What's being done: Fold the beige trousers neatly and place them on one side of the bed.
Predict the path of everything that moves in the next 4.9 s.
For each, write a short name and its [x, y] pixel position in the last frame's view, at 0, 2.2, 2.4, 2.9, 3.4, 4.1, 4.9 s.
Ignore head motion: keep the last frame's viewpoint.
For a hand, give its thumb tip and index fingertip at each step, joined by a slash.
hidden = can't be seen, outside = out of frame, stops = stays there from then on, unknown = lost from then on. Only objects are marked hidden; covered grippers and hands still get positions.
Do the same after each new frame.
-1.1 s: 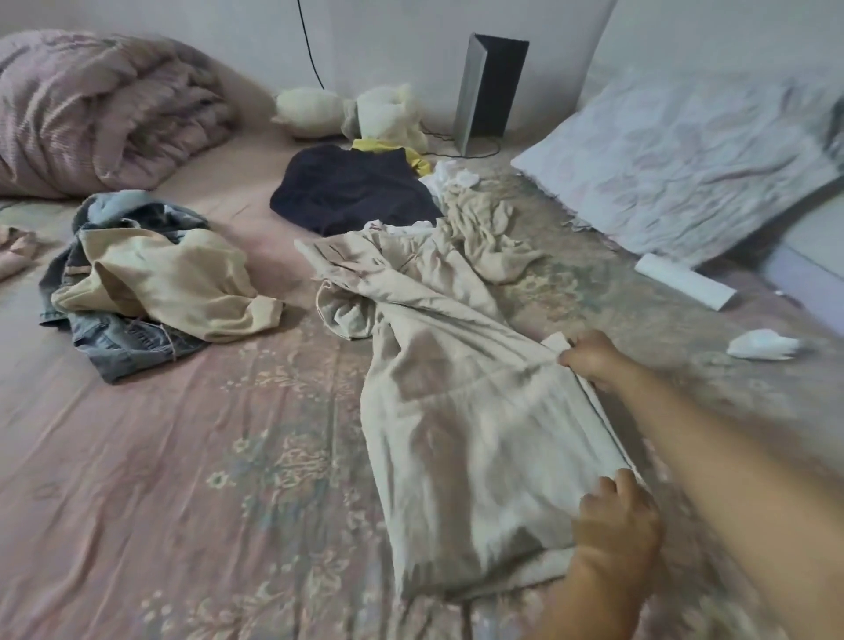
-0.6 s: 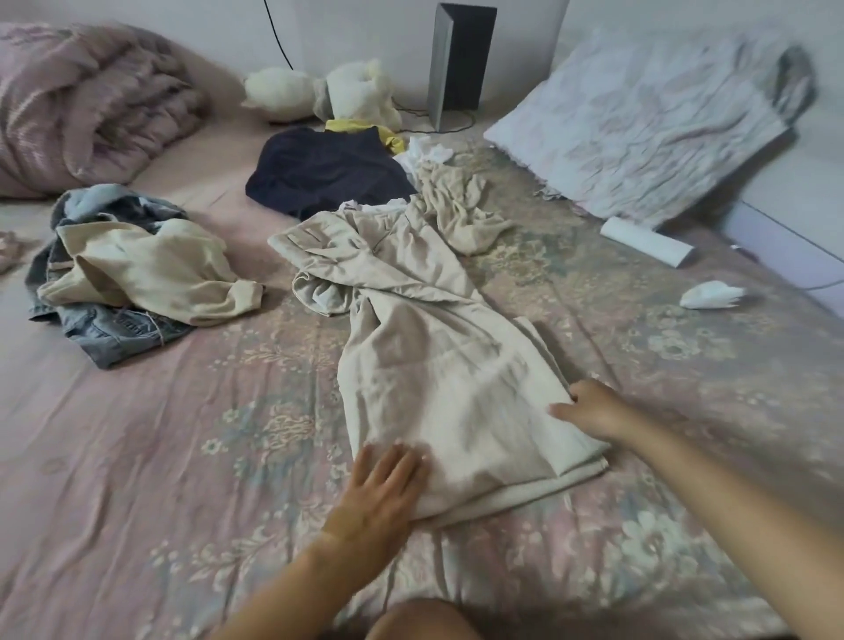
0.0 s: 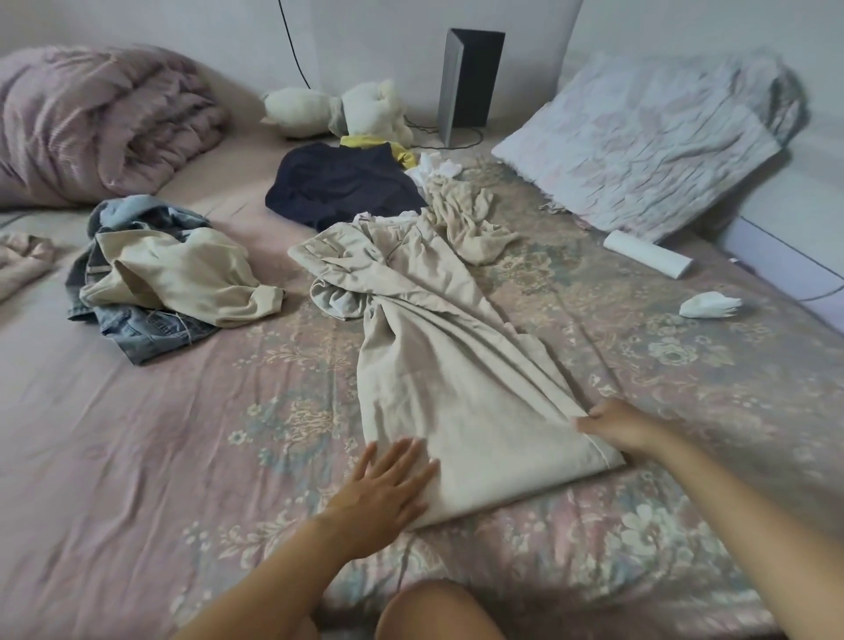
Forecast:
beige trousers: [448, 376] hidden [438, 323] [428, 362] [421, 376] [412, 414] [415, 436]

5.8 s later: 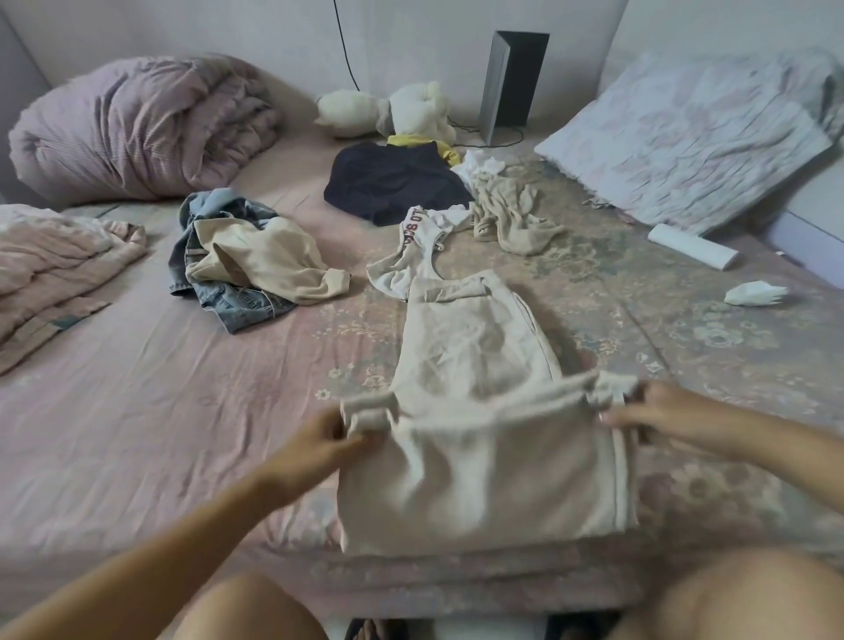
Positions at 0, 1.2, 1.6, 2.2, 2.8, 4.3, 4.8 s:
beige trousers: [481, 422] [464, 344] [461, 319] [463, 336] [470, 414] [454, 338] [456, 334]
left hand: [385, 412]/[398, 399] [456, 306]/[454, 287] [473, 354]/[471, 323] [415, 409]/[437, 383] [403, 525]/[421, 457] [395, 320]/[375, 328] [446, 322]/[447, 299]
right hand: [587, 409]/[574, 396] [459, 307]/[458, 287] [467, 349]/[468, 325] [571, 433]/[525, 385] [613, 509]/[541, 452] [520, 304]/[529, 323] [453, 322]/[451, 302]

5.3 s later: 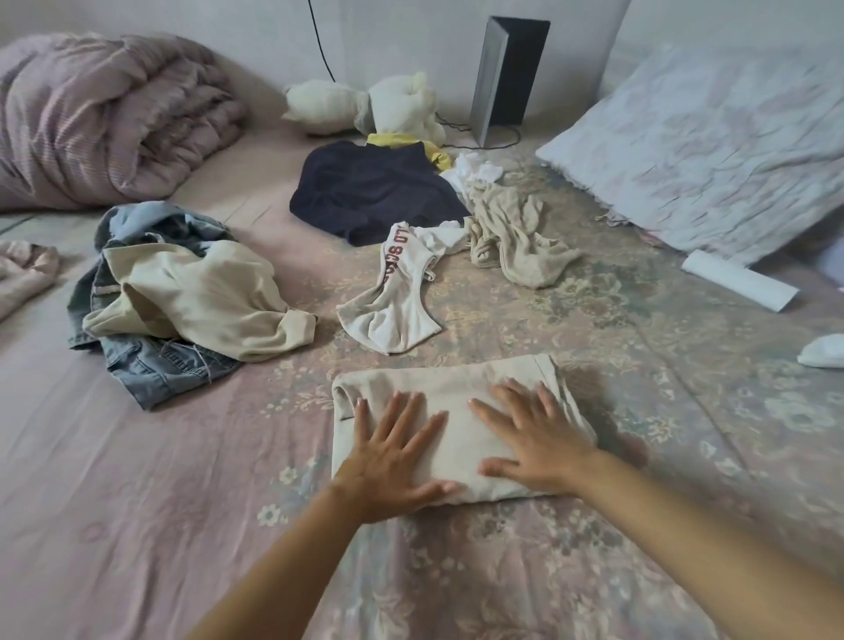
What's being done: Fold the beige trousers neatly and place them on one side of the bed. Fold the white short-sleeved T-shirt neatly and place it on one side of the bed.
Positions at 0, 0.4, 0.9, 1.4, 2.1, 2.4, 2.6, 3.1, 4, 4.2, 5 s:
beige trousers: [458, 430] [455, 427] [539, 384] outside outside outside outside [803, 471] stops
white printed short-sleeved T-shirt: [398, 286] [398, 286] [398, 286] [398, 286] [398, 286] [398, 286] [398, 286] [398, 286] [402, 310] [413, 369] [344, 433]
left hand: [455, 485]/[444, 405] [407, 531]/[436, 431] [519, 403]/[545, 392] outside outside outside outside/[792, 430] [340, 442]/[328, 447] [292, 435]/[283, 418] [365, 500]/[357, 441] [208, 463]/[225, 442]
right hand: [473, 459]/[466, 386] [533, 480]/[492, 415] [653, 414]/[619, 405] outside outside outside outside [498, 438]/[478, 415] [405, 399]/[410, 401] [372, 492]/[383, 516] [320, 473]/[352, 451]

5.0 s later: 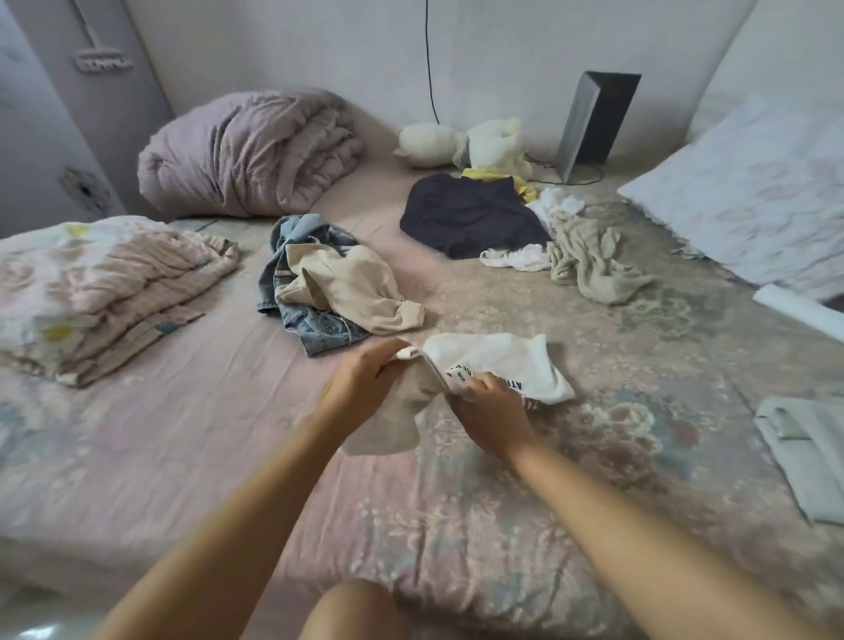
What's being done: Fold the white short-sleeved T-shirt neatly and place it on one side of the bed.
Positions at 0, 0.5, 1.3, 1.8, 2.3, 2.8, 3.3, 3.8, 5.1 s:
white printed short-sleeved T-shirt: [455, 380] [436, 342] [455, 299] [460, 284] [492, 261] [499, 456] [499, 469] [511, 461] [579, 463]
left hand: [407, 355]/[408, 351] [449, 213]/[411, 233] [360, 42]/[345, 77] [343, 103]/[331, 138] [395, 160]/[374, 176] [426, 586]/[414, 576] [391, 555]/[379, 499] [407, 473]/[408, 477] [552, 543]/[578, 497]
right hand: [448, 392]/[463, 390] [470, 308]/[477, 303] [611, 319]/[620, 297] [661, 214]/[641, 219] [685, 209]/[662, 200] [657, 548]/[654, 551] [597, 579]/[570, 534] [381, 520]/[392, 507] [696, 446]/[710, 437]

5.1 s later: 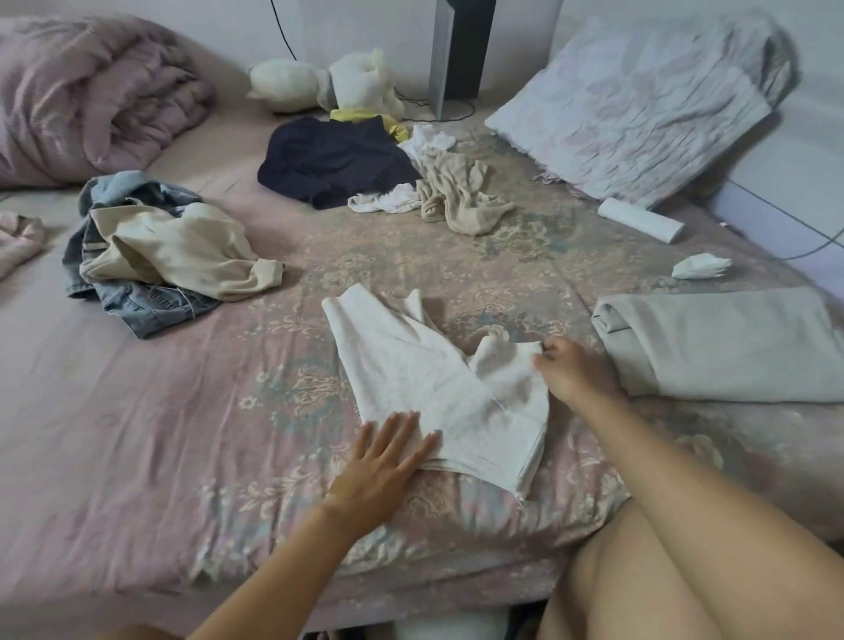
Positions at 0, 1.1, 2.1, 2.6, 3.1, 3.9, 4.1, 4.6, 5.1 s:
white printed short-sleeved T-shirt: [442, 392] [434, 391] [458, 361] [451, 353] [453, 351] [441, 358] [440, 357] [444, 354] [456, 358]
left hand: [413, 473]/[433, 424] [412, 279]/[408, 284] [394, 292]/[388, 262] [386, 336]/[410, 313] [398, 317]/[376, 324] [298, 312]/[305, 320] [337, 275]/[331, 301] [355, 280]/[348, 282] [371, 297]/[375, 296]
right hand: [534, 353]/[548, 343] [494, 431]/[489, 404] [530, 334]/[560, 332] [480, 338]/[467, 316] [503, 341]/[484, 340] [462, 305]/[472, 310] [456, 310]/[468, 310] [459, 320]/[479, 321] [528, 344]/[558, 350]

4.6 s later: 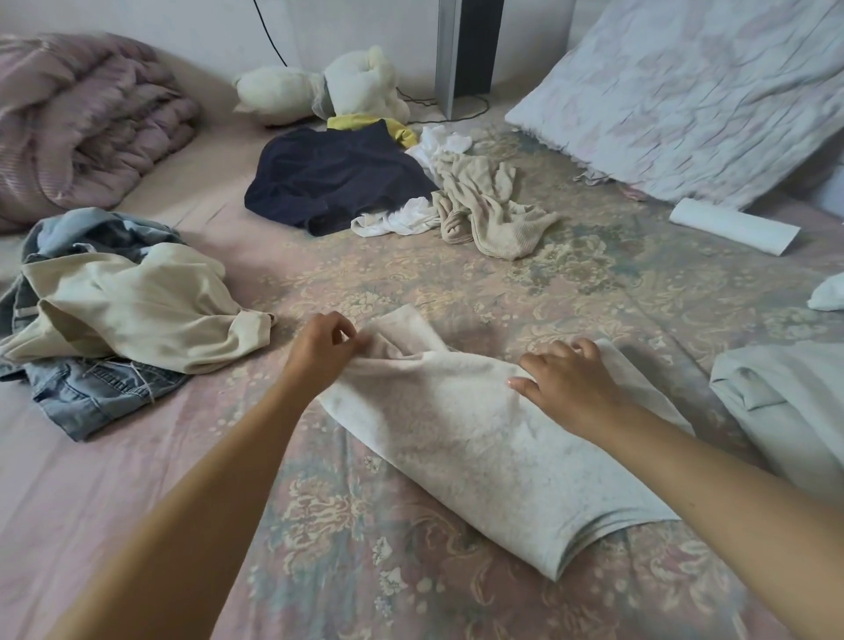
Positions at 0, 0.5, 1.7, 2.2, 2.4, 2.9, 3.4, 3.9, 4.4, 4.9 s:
white printed short-sleeved T-shirt: [494, 442] [513, 447] [375, 491] [367, 549] [378, 555] [352, 572] [345, 591] [305, 599] [288, 595] [250, 627]
left hand: [364, 338]/[354, 344] [387, 359]/[392, 355] [207, 457]/[196, 416] [435, 586]/[439, 503] [401, 520]/[370, 436] [428, 554]/[468, 529] [474, 563]/[438, 482] [354, 519]/[305, 497] [381, 514]/[374, 456] [224, 473]/[269, 462]
right hand: [514, 393]/[541, 391] [623, 430]/[667, 435] [568, 373]/[559, 343] [480, 411]/[498, 404] [499, 422]/[496, 425] [532, 482]/[516, 450] [493, 470]/[509, 486] [420, 496]/[409, 469] [392, 582]/[414, 499] [298, 559]/[310, 535]

